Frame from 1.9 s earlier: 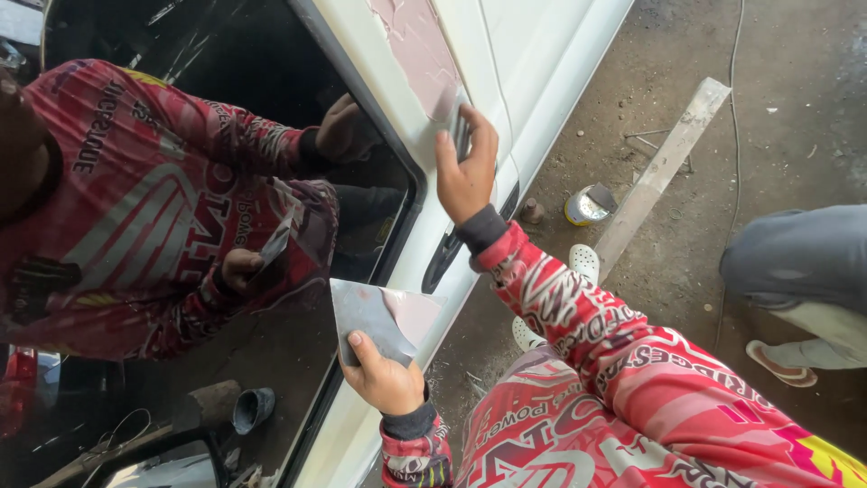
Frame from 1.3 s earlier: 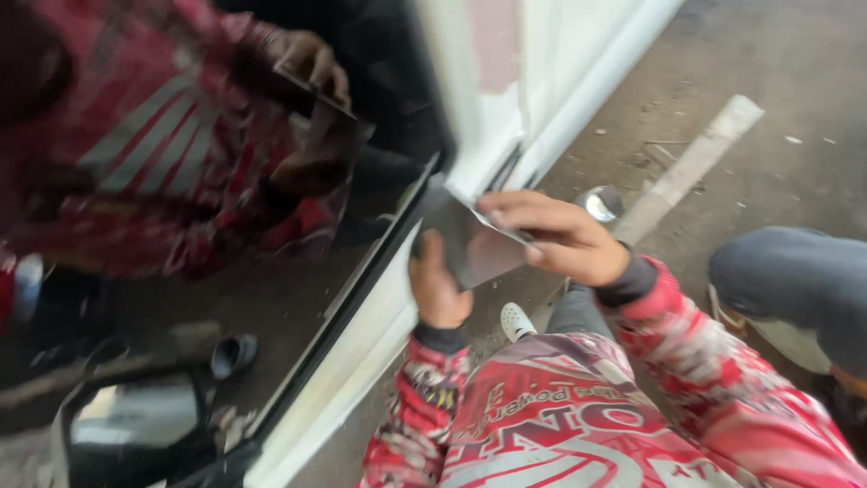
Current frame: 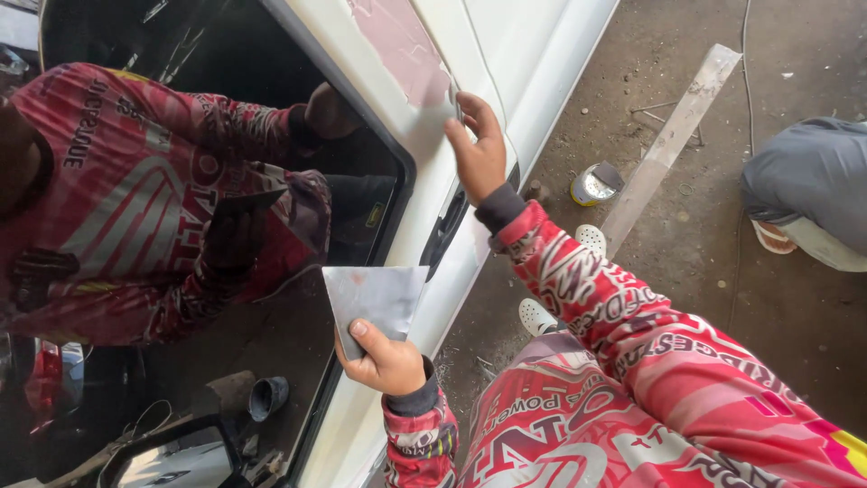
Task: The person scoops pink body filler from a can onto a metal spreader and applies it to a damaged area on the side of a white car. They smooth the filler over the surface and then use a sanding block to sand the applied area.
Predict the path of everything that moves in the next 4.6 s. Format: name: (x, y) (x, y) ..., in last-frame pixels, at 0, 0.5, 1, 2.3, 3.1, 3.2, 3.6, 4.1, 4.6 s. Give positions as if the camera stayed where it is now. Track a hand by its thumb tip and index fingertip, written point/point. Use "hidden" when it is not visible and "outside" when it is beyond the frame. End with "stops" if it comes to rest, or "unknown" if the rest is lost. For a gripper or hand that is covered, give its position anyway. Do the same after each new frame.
large metal spreader plate: (371, 304) (370, 306) (378, 302) (380, 297) (407, 282) (414, 281) (416, 283) (422, 278) (414, 300)
small metal spreader: (451, 103) (455, 92) (447, 100) (436, 138) (446, 269) (468, 273) (452, 286) (461, 292) (532, 219)
left hand: (355, 321)/(348, 294) (353, 322)/(349, 297) (359, 320)/(354, 298) (360, 314)/(363, 304) (383, 285)/(392, 253) (374, 285)/(382, 253) (414, 298)/(408, 275) (404, 283)/(418, 255) (375, 305)/(397, 264)
right hand: (449, 124)/(456, 96) (448, 105)/(463, 75) (438, 115)/(454, 83) (426, 152)/(446, 121) (476, 307)/(438, 278) (494, 296)/(457, 270) (475, 330)/(442, 306) (495, 336)/(452, 313) (541, 259)/(523, 216)

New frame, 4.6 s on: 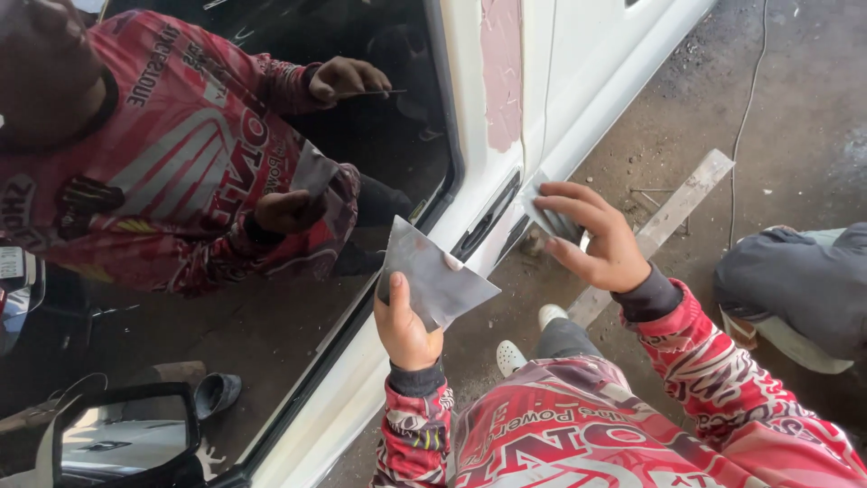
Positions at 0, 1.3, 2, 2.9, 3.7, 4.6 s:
large metal spreader plate: (431, 277) (446, 291) (440, 255) (440, 269) (373, 266) (386, 289)
small metal spreader: (549, 209) outside (478, 262) (482, 264) (516, 213) (505, 158)
left hand: (394, 276)/(414, 242) (413, 287)/(425, 272) (437, 267)/(429, 246) (418, 268)/(426, 244) (364, 279)/(352, 265) (366, 293)/(364, 280)
right hand: (553, 246)/(540, 205) outside (499, 305)/(467, 282) (513, 297)/(479, 278) (551, 196)/(518, 197) (520, 147)/(512, 145)

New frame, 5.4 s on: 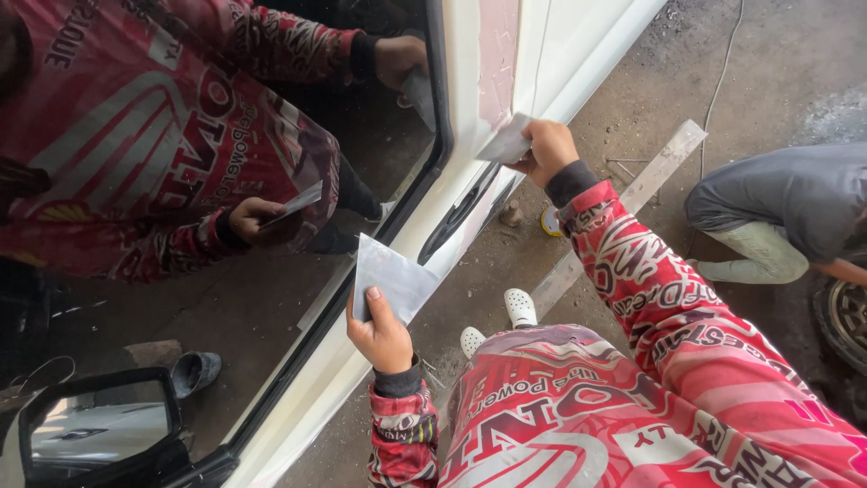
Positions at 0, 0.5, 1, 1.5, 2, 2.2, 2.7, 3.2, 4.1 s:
large metal spreader plate: (390, 282) (398, 277) (403, 275) (409, 276) (407, 276) (407, 276) (406, 279) stops
small metal spreader: (508, 141) (502, 133) (501, 134) (497, 128) (495, 114) (495, 109) (497, 102) (491, 97) (479, 87)
left hand: (372, 288)/(369, 274) (378, 284)/(375, 271) (386, 281)/(383, 267) (391, 280)/(389, 266) (392, 280)/(391, 265) (390, 281)/(391, 266) (389, 283)/(392, 272) stops
right hand: (528, 128)/(518, 132) (519, 106)/(515, 109) (523, 115)/(518, 105) (519, 105)/(512, 103) (519, 96)/(510, 97) (521, 91)/(512, 93) (521, 83)/(512, 88) (521, 75)/(510, 82) (513, 57)/(501, 67)

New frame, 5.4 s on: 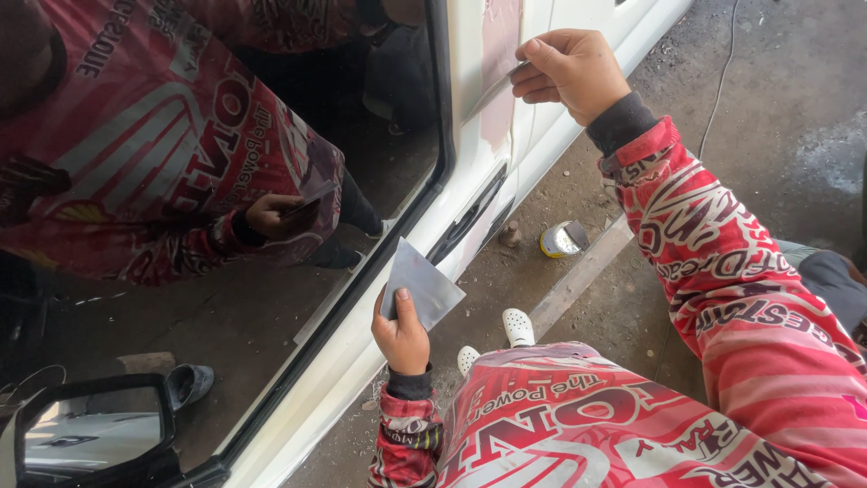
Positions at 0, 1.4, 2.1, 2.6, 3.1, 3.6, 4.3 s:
large metal spreader plate: (420, 286) (426, 284) (429, 279) (433, 274) (433, 268) (439, 275) (456, 289)
small metal spreader: (496, 87) (509, 55) (515, 36) (529, 19) outside outside outside
left hand: (401, 289)/(406, 281) (408, 287)/(410, 276) (412, 282)/(416, 274) (414, 274)/(416, 264) (415, 268)/(418, 258) (421, 273)/(423, 265) (440, 285)/(444, 281)
right hand: (533, 44)/(519, 57) (555, 0)/(541, 20) outside outside outside outside outside

